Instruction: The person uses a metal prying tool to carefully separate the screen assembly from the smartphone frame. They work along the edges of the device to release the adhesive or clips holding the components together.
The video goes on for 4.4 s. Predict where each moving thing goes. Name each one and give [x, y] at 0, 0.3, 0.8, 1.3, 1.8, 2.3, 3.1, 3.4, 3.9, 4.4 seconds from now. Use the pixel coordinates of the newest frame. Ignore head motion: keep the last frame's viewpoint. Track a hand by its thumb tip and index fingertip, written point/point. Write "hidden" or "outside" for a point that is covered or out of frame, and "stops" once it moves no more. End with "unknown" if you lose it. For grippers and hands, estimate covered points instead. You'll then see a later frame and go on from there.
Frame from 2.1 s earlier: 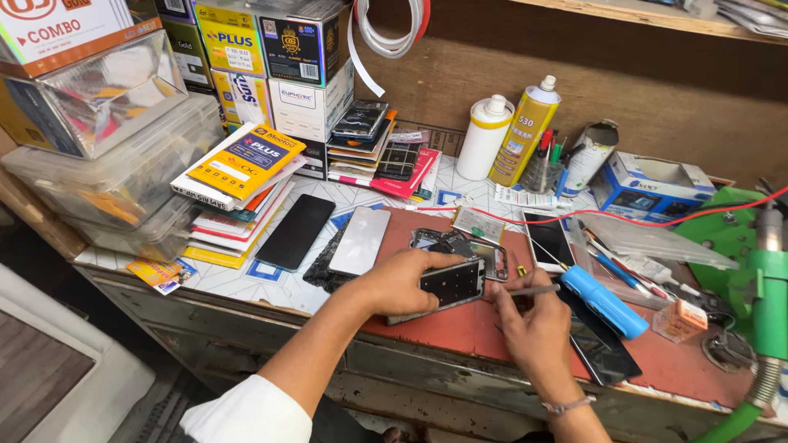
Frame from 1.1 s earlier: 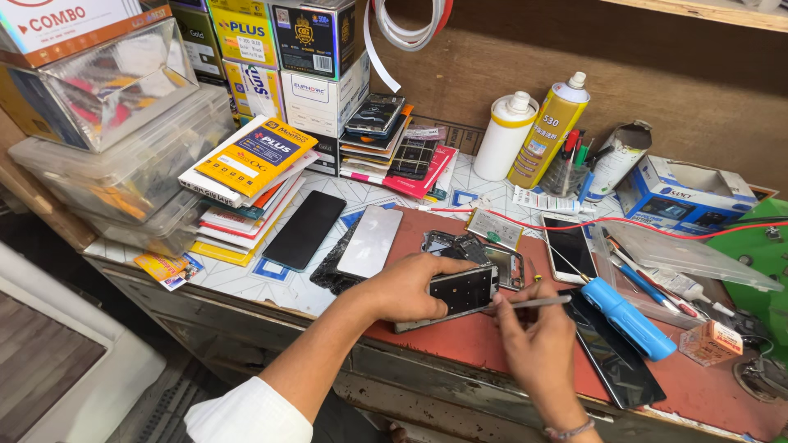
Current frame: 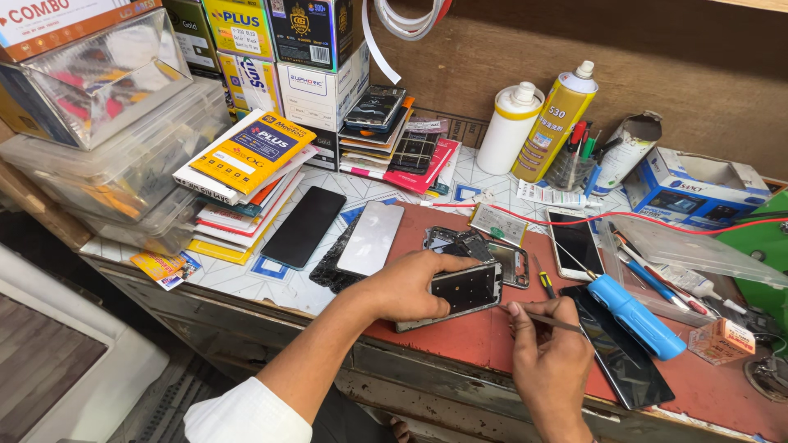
thin metal prying tool: [543, 319] [537, 322] [530, 320] [550, 322] [550, 331] [517, 342] [526, 344] [522, 342] [515, 350] [523, 349]
right hand: [515, 305]/[529, 315] [507, 308]/[522, 317] [500, 307]/[515, 319] [522, 313]/[534, 318] [520, 314]/[532, 325] [496, 326]/[513, 333] [501, 324]/[521, 338] [499, 322]/[514, 333] [494, 329]/[513, 337] [505, 327]/[519, 337]

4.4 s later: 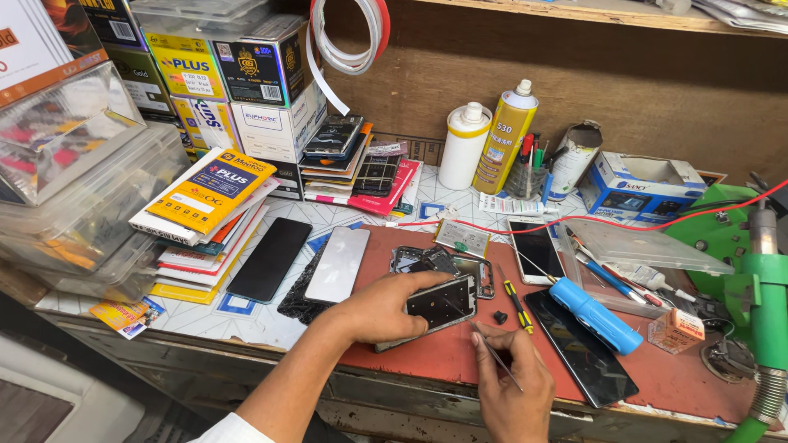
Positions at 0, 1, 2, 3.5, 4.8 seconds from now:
thin metal prying tool: [497, 358] [494, 358] [473, 369] stops
right hand: [478, 339]/[493, 347] [473, 335]/[487, 347] [454, 346]/[468, 357] stops

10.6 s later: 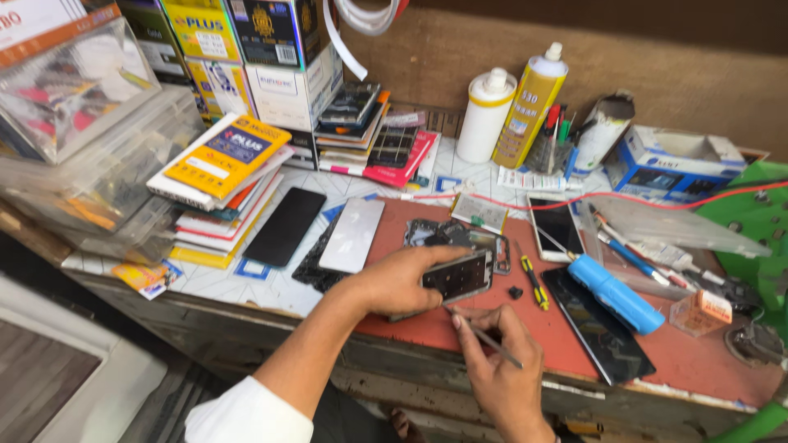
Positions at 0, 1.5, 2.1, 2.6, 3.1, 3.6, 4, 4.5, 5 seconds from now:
right hand: [462, 321]/[482, 332] [468, 316]/[486, 330] [475, 313]/[491, 329] [476, 315]/[491, 331] [473, 316]/[489, 331] [474, 314]/[490, 329] [478, 310]/[494, 327] [475, 309]/[493, 328] [469, 315]/[485, 331]

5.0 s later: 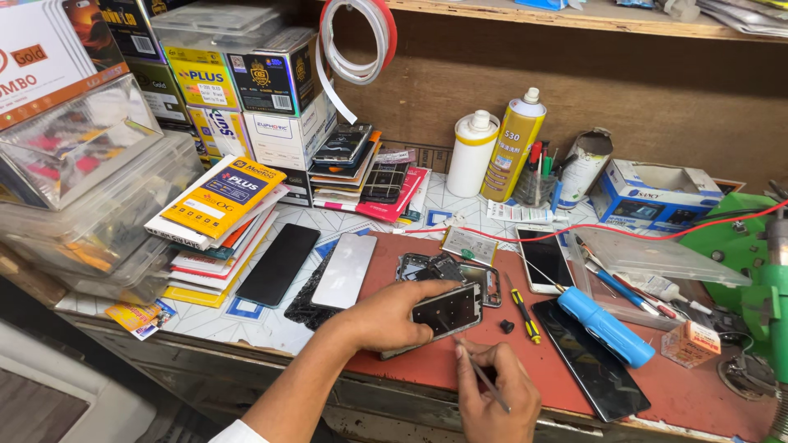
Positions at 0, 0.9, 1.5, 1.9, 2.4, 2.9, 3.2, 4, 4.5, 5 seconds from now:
black and silver smartphone frame: [436, 317] [438, 317] [440, 316] [439, 317] [441, 318] [441, 284] [438, 283] [447, 284] [458, 301] [456, 324]
thin metal prying tool: [484, 378] [456, 384] [464, 364] [467, 368] [465, 370] [489, 361] [474, 367] [470, 366] [500, 366] [489, 388]
left hand: [428, 336]/[459, 284] [426, 333]/[457, 286] [441, 328]/[453, 286] [436, 329]/[442, 302] [435, 330]/[440, 317] [442, 290]/[447, 277] [441, 294]/[443, 279] [449, 295]/[456, 270] [445, 317]/[456, 295] [454, 334]/[463, 314]
right hand: [462, 350]/[479, 366] [433, 362]/[451, 373] [430, 355]/[447, 354] [433, 356]/[455, 361] [431, 357]/[450, 361] [464, 346]/[476, 352] [451, 352]/[463, 352] [449, 343]/[460, 349] [480, 339]/[491, 347] [466, 362]/[479, 377]

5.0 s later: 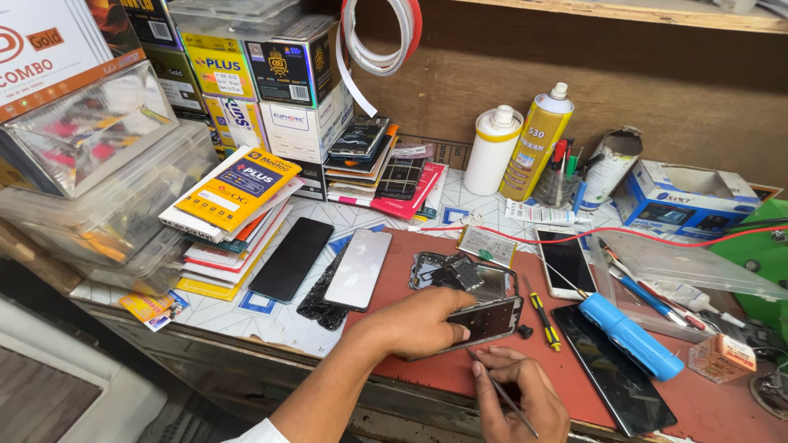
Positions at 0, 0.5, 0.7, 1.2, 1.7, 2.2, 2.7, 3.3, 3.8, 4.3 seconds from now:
thin metal prying tool: [504, 394] [495, 393] [483, 401] [490, 398] [475, 387] [482, 368] [475, 394] [470, 396] [478, 395] [480, 397]
right hand: [480, 365]/[493, 382] [473, 366]/[486, 382] [465, 369]/[478, 384] [470, 370]/[482, 386] [466, 364]/[477, 383] [464, 356]/[475, 354] [445, 370]/[461, 382] [440, 374]/[456, 383] [452, 368]/[469, 381] [453, 372]/[468, 384]

